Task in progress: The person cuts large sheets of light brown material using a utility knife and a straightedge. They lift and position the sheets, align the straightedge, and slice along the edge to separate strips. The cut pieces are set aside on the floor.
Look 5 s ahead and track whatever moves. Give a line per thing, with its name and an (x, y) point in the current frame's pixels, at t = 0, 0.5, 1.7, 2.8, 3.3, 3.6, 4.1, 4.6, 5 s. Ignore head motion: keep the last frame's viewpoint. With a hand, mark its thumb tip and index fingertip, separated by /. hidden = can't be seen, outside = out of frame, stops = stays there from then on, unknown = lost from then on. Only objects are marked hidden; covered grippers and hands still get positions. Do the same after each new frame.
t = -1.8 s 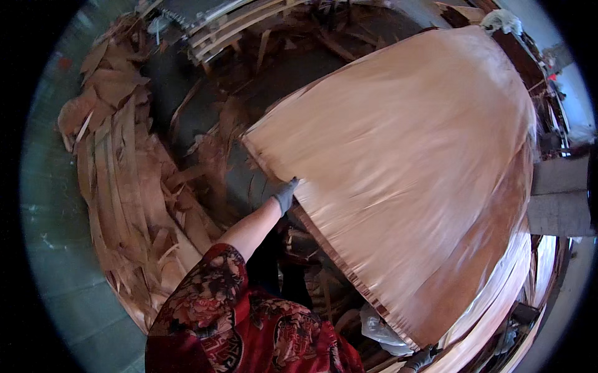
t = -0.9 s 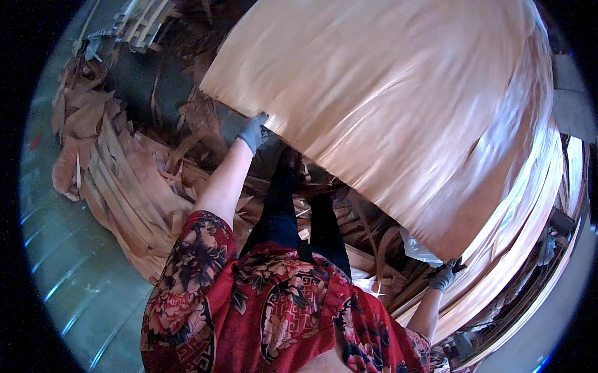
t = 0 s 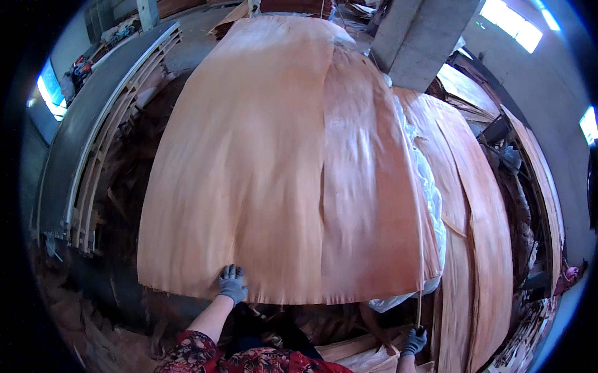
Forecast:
large pale veneer sheet: (285, 154) (271, 159) (105, 116) stops
long thin bamboo stick: (418, 214) (426, 162) (151, 136) (75, 134) (75, 138) (74, 136) (75, 132) (69, 126) (69, 126)
black utility knife: (441, 293) (456, 298) (131, 228) (67, 203) (66, 205) (64, 206) (65, 205) (54, 188) (38, 208)
narrow veneer strip: hidden hidden (41, 190) (41, 190) (45, 188) (38, 198) (42, 187) (36, 216) (50, 217)
left hand: (247, 288)/(240, 269) (241, 292)/(234, 276) (105, 331)/(107, 329) (48, 273)/(45, 275) (49, 246)/(46, 244) (41, 242)/(37, 245) (41, 238)/(39, 232) unknown
right hand: (414, 329)/(418, 328) (452, 293)/(458, 288) (123, 208)/(126, 211) (65, 194)/(65, 198) (65, 195)/(66, 199) (63, 195)/(64, 200) (65, 195)/(66, 199) (52, 190)/(56, 184) (38, 208)/(40, 209)

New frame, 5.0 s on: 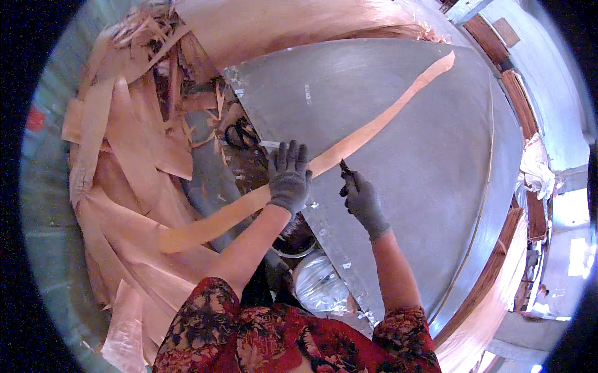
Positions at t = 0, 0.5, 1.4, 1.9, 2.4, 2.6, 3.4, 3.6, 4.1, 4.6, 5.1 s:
long thin bamboo stick: (487, 191) (487, 191) (487, 191) (487, 191) (487, 191) (478, 228) (448, 117) (453, 108) (388, 65) (337, 16) (315, 5)
black utility knife: (347, 173) (334, 167) (356, 166) (399, 303) (411, 363) (428, 329) (369, 220) (369, 198) (321, 82) (272, 31) (262, 10)
narrow veneer strip: (313, 168) (319, 171) (295, 180) (223, 207) (165, 187) (145, 179) (71, 143) (93, 102) (84, 106) (98, 55) (76, 66)
tapered veneer strip offcut: hidden hidden (404, 89) (453, 167) outside hidden hidden hidden hidden hidden hidden
left hand: (307, 172)/(301, 146) (311, 174)/(304, 149) (293, 197)/(262, 156) (180, 160)/(177, 160) (158, 159)/(150, 159) (140, 153)/(127, 161) (81, 134)/(85, 137) (75, 94)/(78, 96) (58, 104)/(61, 102) (78, 44)/(81, 45) unknown
right hand: (349, 179)/(345, 176) (339, 173)/(341, 168) (346, 175)/(349, 161) (441, 321)/(438, 314) (413, 359)/(420, 359) (422, 323)/(426, 320) (380, 198)/(375, 194) (376, 173)/(371, 175) (326, 65)/(322, 69) (271, 25)/(275, 26) (265, 3)/(264, 6)

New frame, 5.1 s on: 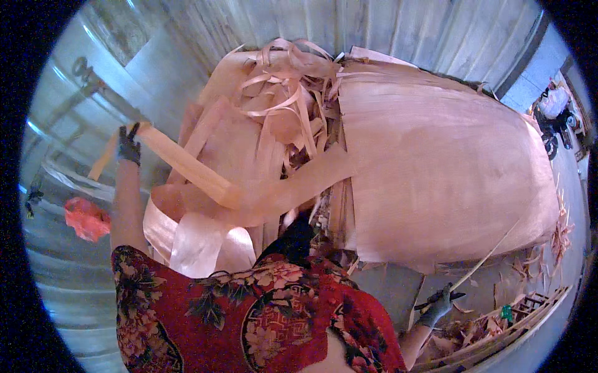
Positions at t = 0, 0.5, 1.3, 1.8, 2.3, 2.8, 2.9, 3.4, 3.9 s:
long thin bamboo stick: (495, 247) (480, 228) (444, 157) (427, 137) (448, 166) (423, 197) (407, 205) hidden hidden
black utility knife: (439, 301) (408, 288) (371, 245) (356, 256) (343, 265) (332, 272) hidden hidden hidden
narrow veneer strip: (163, 146) (202, 143) (202, 143) (202, 143) hidden hidden hidden hidden hidden
large pinkish veneer sheet: (444, 168) (444, 168) (444, 168) (400, 124) (422, 155) (444, 144) (446, 150) (441, 203) (454, 216)
left hand: (128, 124)/(121, 126) (269, 155)/(260, 128) (263, 144)/(254, 140) (343, 104)/(337, 103) (343, 118)/(336, 117) (382, 143)/(380, 142) (392, 166)/(402, 162) (389, 255)/(393, 255) (394, 221)/(397, 222)
right hand: (450, 286)/(447, 290) (409, 275)/(423, 281) (377, 234)/(374, 237) (337, 248)/(332, 252) (316, 287)/(312, 287) (345, 267)/(341, 270) (343, 256)/(338, 257) (330, 224)/(329, 228) (366, 248)/(378, 256)

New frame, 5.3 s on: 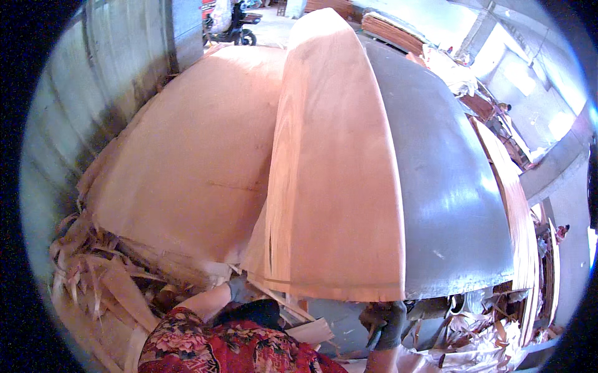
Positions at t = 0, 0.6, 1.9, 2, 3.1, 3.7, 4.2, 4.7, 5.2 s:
long thin bamboo stick: hidden hidden hidden hidden hidden hidden hidden (533, 244) (513, 252)
black utility knife: hidden (438, 289) hidden hidden (503, 282) (502, 281) (503, 277) (514, 302) (497, 300)
large pinkish veneer sheet: (332, 163) (405, 152) (456, 198) (457, 198) (483, 211) (485, 211) (485, 208) (466, 206) (461, 208)
left hand: (249, 268)/(261, 279) (322, 211)/(326, 217) (388, 252)/(380, 244) (394, 255)/(385, 246) (425, 285)/(418, 280) (420, 284)/(413, 281) (422, 281)/(413, 277) stops
right hand: (393, 292)/(384, 297) (468, 259)/(463, 259) (486, 299)/(488, 294) (486, 299)/(489, 295) (501, 283)/(504, 280) (500, 281)/(502, 277) (502, 277)/(505, 273) (514, 299)/(515, 298) (499, 292)/(497, 293)

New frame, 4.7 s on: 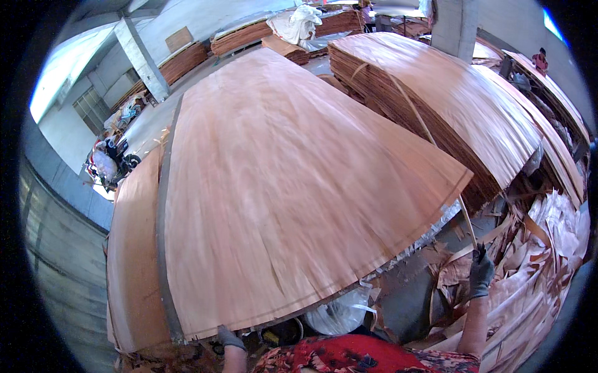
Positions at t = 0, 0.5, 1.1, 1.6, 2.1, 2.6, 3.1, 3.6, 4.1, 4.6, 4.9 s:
long thin bamboo stick: (432, 140) (376, 201) (315, 162) (313, 157) (325, 179) (310, 208) (288, 151) hidden hidden hidden hidden
black utility knife: (480, 255) (413, 289) (387, 286) (387, 286) (376, 282) (373, 276) (370, 256) (296, 249) (233, 259) (178, 283) (155, 329)
large pinkish veneer sheet: (285, 182) (289, 186) (274, 188) (271, 188) (294, 200) (271, 252) (229, 229) (226, 243) stops
left hand: (218, 323)/(223, 318) (211, 324)/(218, 319) (207, 331)/(211, 326) (199, 326)/(207, 321) (200, 328)/(208, 324) (203, 334)/(207, 332) (217, 330)/(222, 334) outside outside outside outside
right hand: (476, 251)/(479, 245) (409, 273)/(407, 274) (381, 265)/(379, 275) (379, 264)/(377, 273) (367, 280)/(370, 280) (361, 257)/(358, 260) (353, 239)/(357, 247) (290, 251)/(290, 247) (230, 264)/(233, 257) (173, 282)/(177, 281) (155, 331)/(158, 331)

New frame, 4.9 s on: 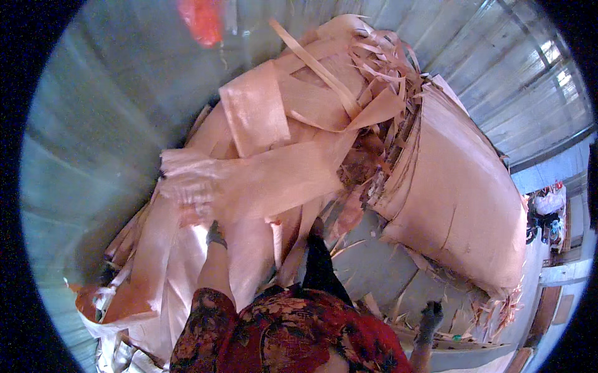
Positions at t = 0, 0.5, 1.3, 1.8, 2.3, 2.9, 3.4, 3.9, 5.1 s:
black utility knife: (434, 308) (397, 194) (295, 108) (291, 100) (323, 24) hidden hidden hidden (454, 354)
short jagged veneer piece: (252, 182) (255, 212) (282, 296) (311, 244) stops
long folded veneer piece: (255, 107) (255, 107) (262, 137) (265, 141) (305, 161) (313, 362) hidden hidden outside
left hand: (214, 218)/(219, 217) (232, 248)/(229, 241) (276, 351)/(278, 345) (339, 315)/(333, 312) (384, 326)/(375, 322) (465, 311)/(456, 313) (494, 307)/(488, 309) (501, 352)/(495, 359) (483, 363)/outside
right hand: (433, 302)/(429, 303) (393, 190)/(393, 191) (278, 104)/(284, 107) (273, 90)/(278, 90) outside (361, 310)/(359, 306) (449, 345)/(447, 345) outside (444, 367)/(444, 366)

